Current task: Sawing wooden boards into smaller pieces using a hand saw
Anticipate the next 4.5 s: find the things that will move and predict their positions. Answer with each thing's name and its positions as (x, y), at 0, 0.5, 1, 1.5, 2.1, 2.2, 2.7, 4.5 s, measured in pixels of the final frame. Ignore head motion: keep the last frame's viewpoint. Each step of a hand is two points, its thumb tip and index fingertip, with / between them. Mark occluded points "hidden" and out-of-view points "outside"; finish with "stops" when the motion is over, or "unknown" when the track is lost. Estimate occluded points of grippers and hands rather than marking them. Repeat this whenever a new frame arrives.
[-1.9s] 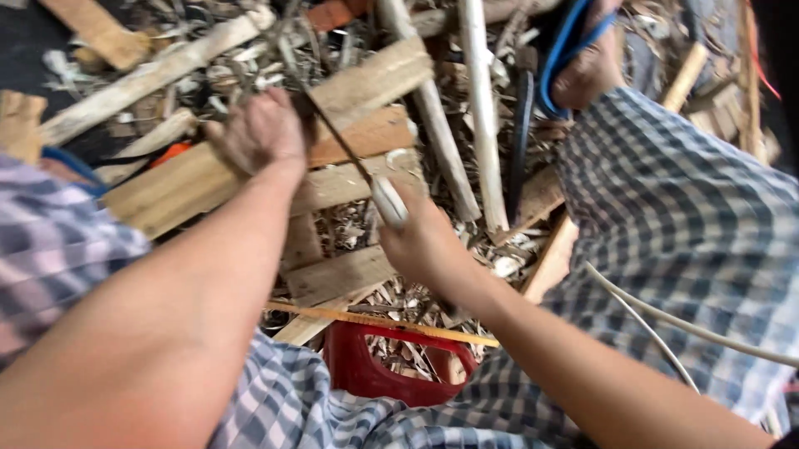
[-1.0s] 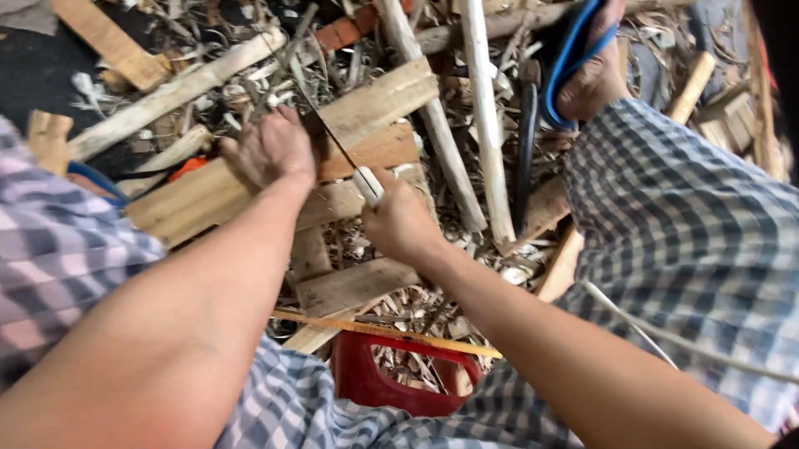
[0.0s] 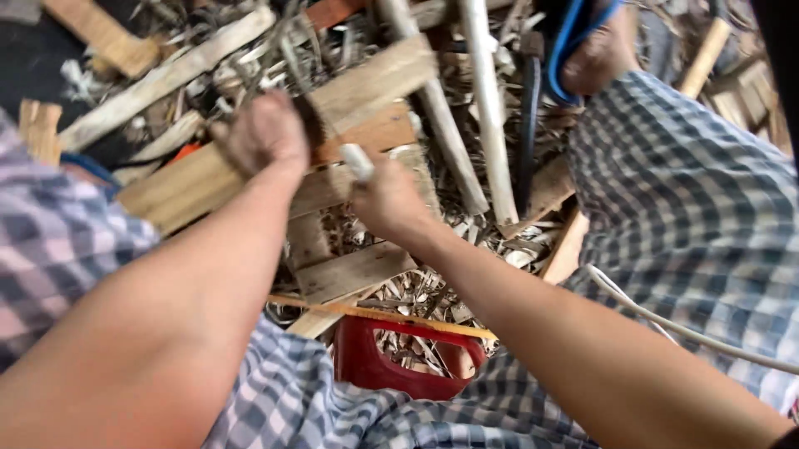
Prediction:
hand saw with white and black handle: (345, 146) (344, 147) (394, 197) (358, 161) (363, 176) (403, 229) (404, 219) (399, 195)
long flat wooden board: (277, 135) (282, 139) (255, 123) (293, 137) (264, 135) (259, 134) (257, 125) (264, 129)
left hand: (273, 90)/(281, 116) (269, 105)/(280, 126) (238, 82)/(249, 111) (276, 93)/(286, 118) (262, 89)/(278, 124) (244, 80)/(262, 126) (239, 69)/(260, 114) (239, 87)/(258, 130)
right hand: (347, 191)/(350, 173) (344, 198)/(349, 185) (411, 243)/(387, 207) (369, 200)/(368, 168) (387, 222)/(370, 203) (406, 260)/(394, 239) (404, 250)/(388, 213) (422, 242)/(398, 221)

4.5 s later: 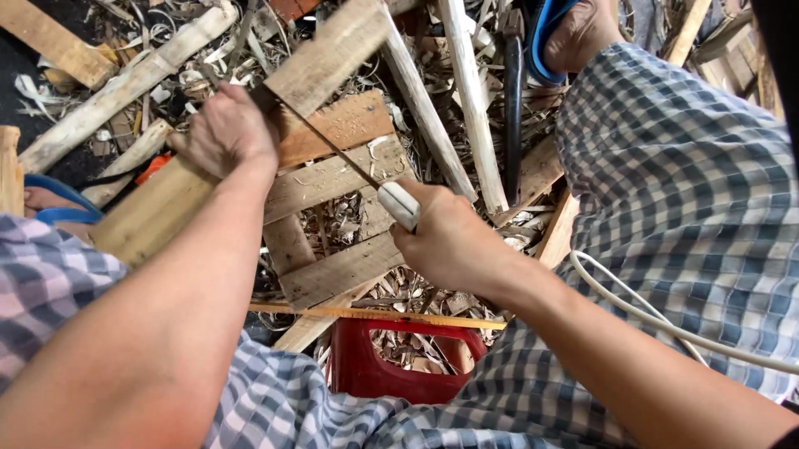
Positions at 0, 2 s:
left hand: (213, 88)/(235, 131) (174, 135)/(197, 167)
right hand: (404, 233)/(380, 214) (409, 241)/(396, 212)

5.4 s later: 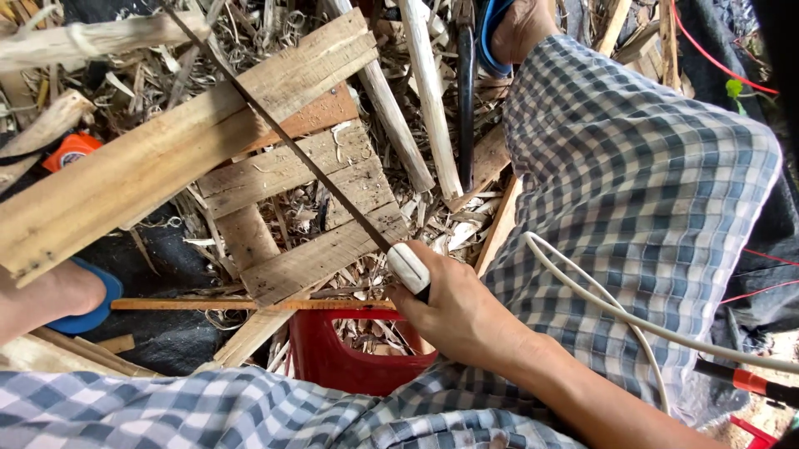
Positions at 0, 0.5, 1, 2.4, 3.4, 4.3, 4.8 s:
hand saw with white and black handle: (385, 244) (377, 242) (374, 237) (351, 224) (351, 228) (342, 230) (311, 193)
long flat wooden board: (194, 143) (194, 143) (194, 143) (169, 132) (174, 126) (164, 131) (173, 140)
pale debarked wooden stick: (94, 41) hidden hidden outside outside hidden hidden
left hand: (82, 262)/(72, 238) (63, 266)/(30, 200) unknown
right hand: (395, 299)/(393, 280) (389, 296)/(386, 275) (394, 289)/(383, 262) (375, 274)/(368, 250) (371, 284)/(360, 252) (347, 278)/(338, 236) (327, 246)/(314, 222)

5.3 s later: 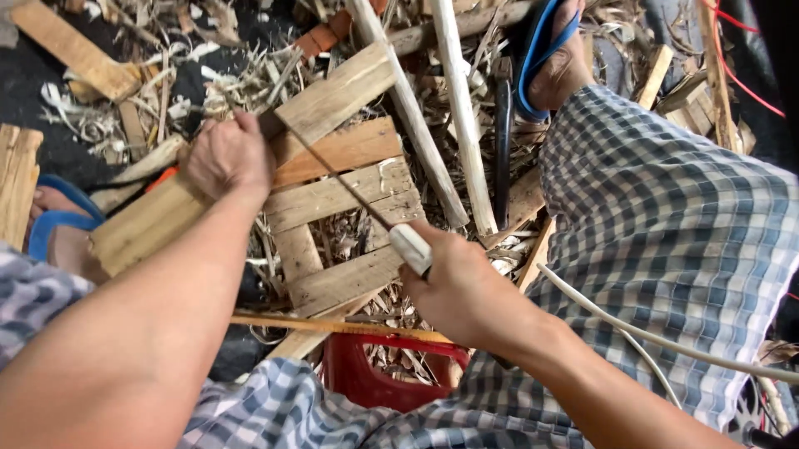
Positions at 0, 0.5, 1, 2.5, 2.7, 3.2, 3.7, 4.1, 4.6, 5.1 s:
hand saw with white and black handle: (390, 228) (381, 244) (333, 196) (321, 198) (386, 261) (388, 255) (380, 245) (369, 233) (370, 222) (385, 241)
long flat wooden board: (247, 155) (240, 158) (246, 164) (249, 171) (241, 167) (246, 163) (242, 160) (236, 152) (245, 158) (236, 150)
left hand: (237, 117)/(239, 142) (245, 105)/(242, 143) (240, 116)/(245, 145) (225, 123)/(234, 149) (224, 115)/(232, 155) (236, 107)/(239, 136) (225, 106)/(237, 134) (225, 99)/(240, 141) (230, 102)/(243, 145) (224, 98)/(234, 138)
right hand: (401, 282)/(398, 239) (395, 290)/(385, 256) (345, 242)/(341, 214) (330, 246)/(323, 217) (386, 298)/(369, 253) (397, 287)/(375, 244) (381, 280)/(367, 242) (380, 270)/(361, 236) (387, 267)/(379, 264) (393, 282)/(376, 255)

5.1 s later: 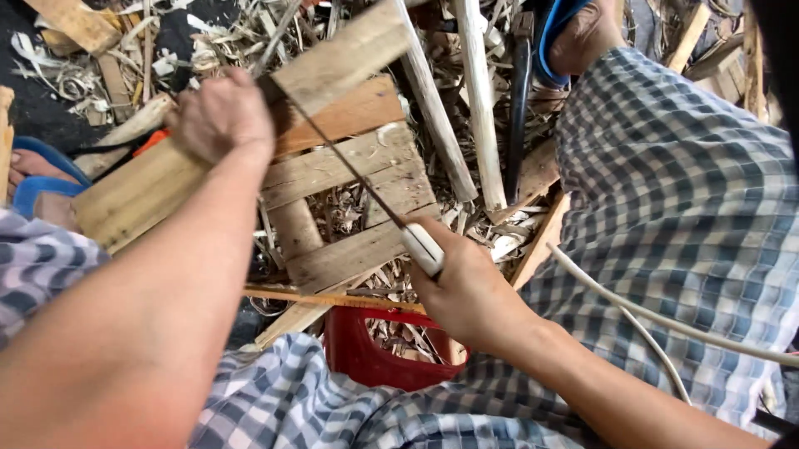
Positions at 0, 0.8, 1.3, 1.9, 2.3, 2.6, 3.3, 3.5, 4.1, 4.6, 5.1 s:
hand saw with white and black handle: (402, 226) (331, 148) (320, 142) (333, 149) (385, 200) (377, 207) (387, 214) (346, 161) (328, 153) (334, 153) (380, 222)
long flat wooden board: (243, 125) (257, 137) (253, 143) (260, 131) (241, 111) (225, 113) (229, 112) (245, 123) (240, 121) (243, 124) (230, 112)
left hand: (231, 69)/(241, 112) (252, 79)/(260, 108) (239, 95)/(247, 128) (252, 79)/(259, 115) (226, 52)/(239, 101) (209, 41)/(227, 89) (222, 48)/(237, 95) (231, 57)/(244, 110) (230, 62)/(239, 108) (229, 63)/(242, 110) (209, 52)/(225, 102)
right hand: (410, 268)/(392, 240) (368, 202)/(363, 151) (342, 196)/(338, 158) (370, 207)/(361, 161) (399, 254)/(382, 207) (395, 257)/(372, 208) (394, 255)/(385, 242) (371, 217)/(356, 191) (358, 218)/(340, 173) (359, 211)/(349, 176) (405, 278)/(378, 219)

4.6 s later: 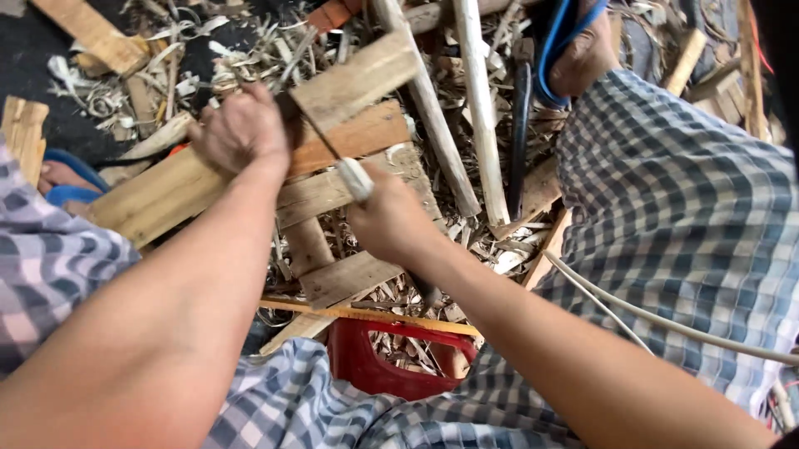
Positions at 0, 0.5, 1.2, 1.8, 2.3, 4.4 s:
hand saw with white and black handle: (340, 160) (383, 222) (419, 212) (406, 209) (415, 207) (373, 182)
long flat wooden board: (253, 136) (241, 124) (254, 101) (257, 117) (258, 132) (257, 124)
left hand: (241, 79)/(252, 122) (222, 69)/(237, 115) (278, 119)/(261, 91) (251, 149)/(257, 124) (272, 162)/(272, 144) (274, 158)/(256, 137)
right hand: (363, 214)/(354, 181) (408, 276)/(382, 221) (432, 267)/(425, 262) (430, 266)/(411, 222) (447, 266)/(433, 266) (399, 239)/(396, 182)

